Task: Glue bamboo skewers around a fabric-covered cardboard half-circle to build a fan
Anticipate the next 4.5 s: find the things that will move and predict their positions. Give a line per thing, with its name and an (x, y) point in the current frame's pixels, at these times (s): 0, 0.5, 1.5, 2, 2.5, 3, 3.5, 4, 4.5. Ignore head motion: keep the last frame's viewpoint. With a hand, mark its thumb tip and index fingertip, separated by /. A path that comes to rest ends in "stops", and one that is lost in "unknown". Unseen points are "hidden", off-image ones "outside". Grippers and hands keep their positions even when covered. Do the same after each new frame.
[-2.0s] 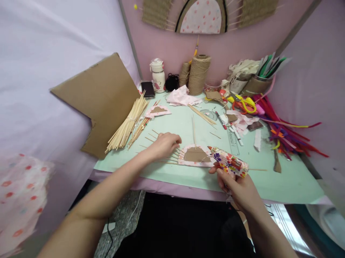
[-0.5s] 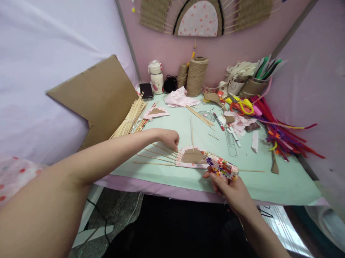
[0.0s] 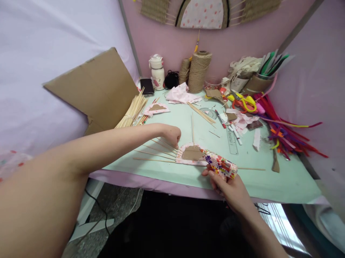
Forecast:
floral-patterned hot glue gun: (220, 164) (219, 164) (232, 162) (231, 163) (205, 165) (202, 165) (202, 166) (212, 167) (236, 160)
left hand: (176, 148)/(175, 146) (176, 148)/(175, 146) (165, 131)/(168, 130) (158, 136)/(162, 135) (174, 144)/(175, 146) (175, 146)/(178, 149) (175, 145)/(178, 149) (159, 120)/(163, 118) (152, 121)/(155, 117)
right hand: (208, 171)/(203, 174) (207, 170)/(203, 174) (220, 167)/(214, 168) (218, 167)/(213, 167) (205, 170)/(202, 160) (206, 174)/(199, 161) (205, 173)/(200, 159) (210, 171)/(207, 160) (227, 164)/(226, 156)

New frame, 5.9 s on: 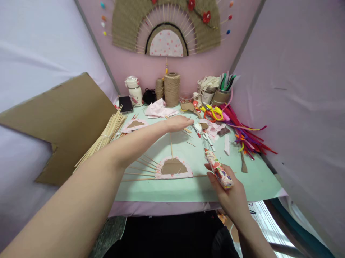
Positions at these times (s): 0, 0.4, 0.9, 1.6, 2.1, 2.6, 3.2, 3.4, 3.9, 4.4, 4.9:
floral-patterned hot glue gun: (218, 169) (209, 169) (180, 163) (171, 161) (171, 162) (169, 162) (168, 162) (168, 162) (167, 162) (169, 160) (168, 159)
bamboo skewer: (181, 128) (154, 122) (140, 156) (144, 148) (145, 148) (146, 149) (144, 148) stops
left hand: (189, 124)/(188, 126) (157, 122)/(163, 125) (150, 148)/(156, 150) (152, 154)/(153, 160) (152, 154)/(156, 159) (152, 154)/(156, 159) (147, 150)/(151, 155) (146, 150)/(151, 154) stops
right hand: (211, 173)/(209, 166) (199, 174)/(200, 172) (174, 172)/(186, 178) (165, 168)/(187, 180) (166, 168)/(187, 180) (164, 168)/(185, 178) (163, 169)/(184, 178) (163, 169)/(184, 178) (163, 169)/(184, 177) (165, 167)/(185, 176) (163, 167)/(183, 173)

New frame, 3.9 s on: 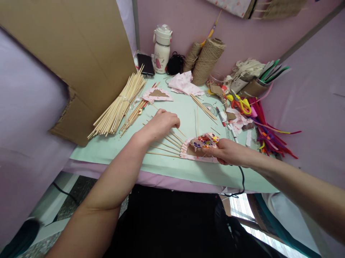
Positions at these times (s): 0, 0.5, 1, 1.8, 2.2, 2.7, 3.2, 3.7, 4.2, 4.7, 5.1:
floral-patterned hot glue gun: (204, 143) (204, 141) (203, 139) (224, 147) (229, 153) (224, 153) (222, 153) stops
bamboo skewer: (170, 121) (169, 120) (169, 120) (173, 125) (172, 125) (172, 126) stops
left hand: (173, 123)/(176, 130) (171, 123)/(175, 129) (171, 123)/(174, 129) (180, 132)/(182, 137) (178, 130)/(180, 136) (178, 131)/(180, 137) (177, 132)/(180, 138) (177, 132)/(179, 138) (180, 132)/(181, 137) (183, 135)/(184, 140) (182, 134)/(182, 138)
right hand: (199, 148)/(224, 161) (199, 147)/(221, 160) (197, 146)/(219, 157) (215, 152)/(230, 170) (219, 158)/(231, 175) (216, 157)/(222, 172) (215, 157)/(221, 171) (216, 158)/(220, 170) (215, 159)/(219, 171) stops

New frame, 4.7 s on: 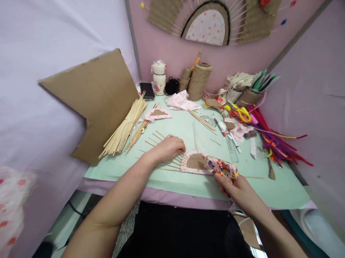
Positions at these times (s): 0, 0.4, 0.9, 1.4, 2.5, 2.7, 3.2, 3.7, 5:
floral-patterned hot glue gun: (221, 168) (221, 167) (221, 169) (222, 171) (224, 172) stops
right hand: (213, 172)/(223, 185) (214, 173)/(222, 186) (213, 174)/(221, 187) (215, 176)/(218, 187) (218, 179)/(215, 185) (218, 179)/(215, 185) (219, 180)/(215, 185) (218, 180)/(211, 181) (219, 181)/(213, 182)

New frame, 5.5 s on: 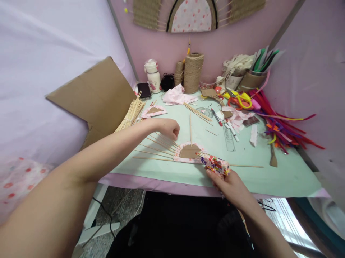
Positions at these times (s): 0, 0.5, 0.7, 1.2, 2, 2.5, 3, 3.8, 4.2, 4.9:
floral-patterned hot glue gun: (214, 164) (221, 165) (219, 164) (219, 164) (219, 166) (191, 171) (189, 171) stops
left hand: (175, 139)/(175, 137) (169, 114)/(170, 112) (170, 134)/(173, 132) (174, 143)/(176, 143) (176, 144)/(176, 144) stops
right hand: (207, 170)/(204, 172) (212, 169)/(209, 172) (212, 169)/(208, 172) (211, 169)/(209, 172) (210, 170)/(207, 167) (195, 172)/(189, 160) (195, 174)/(188, 162) stops

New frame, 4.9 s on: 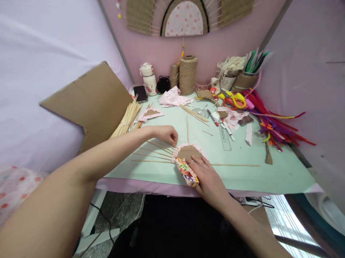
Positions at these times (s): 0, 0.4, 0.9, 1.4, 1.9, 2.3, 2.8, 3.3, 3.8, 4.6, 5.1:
floral-patterned hot glue gun: (187, 173) (187, 173) (200, 174) (205, 173) (210, 149) (195, 145) (191, 145) (190, 146) (190, 144) (187, 142) (192, 136)
bamboo skewer: hidden hidden (196, 115) (197, 115) (159, 117) (167, 132) (166, 133) stops
left hand: (174, 147)/(175, 146) (167, 110)/(168, 110) (192, 112)/(194, 113) (200, 113)/(200, 116) (163, 110)/(170, 116) (165, 129)/(170, 135) (165, 131)/(169, 135) (163, 131)/(168, 135) (164, 131)/(167, 135) (163, 133)/(168, 136) (164, 134)/(169, 137)
right hand: (193, 176)/(184, 164) (195, 175)/(185, 164) (209, 178)/(194, 162) (210, 177)/(199, 161) (203, 154)/(208, 165) (189, 150)/(207, 162) (186, 151)/(206, 160) (185, 151)/(205, 159) (187, 150)/(205, 156) (184, 147)/(202, 153) (189, 143)/(205, 151)

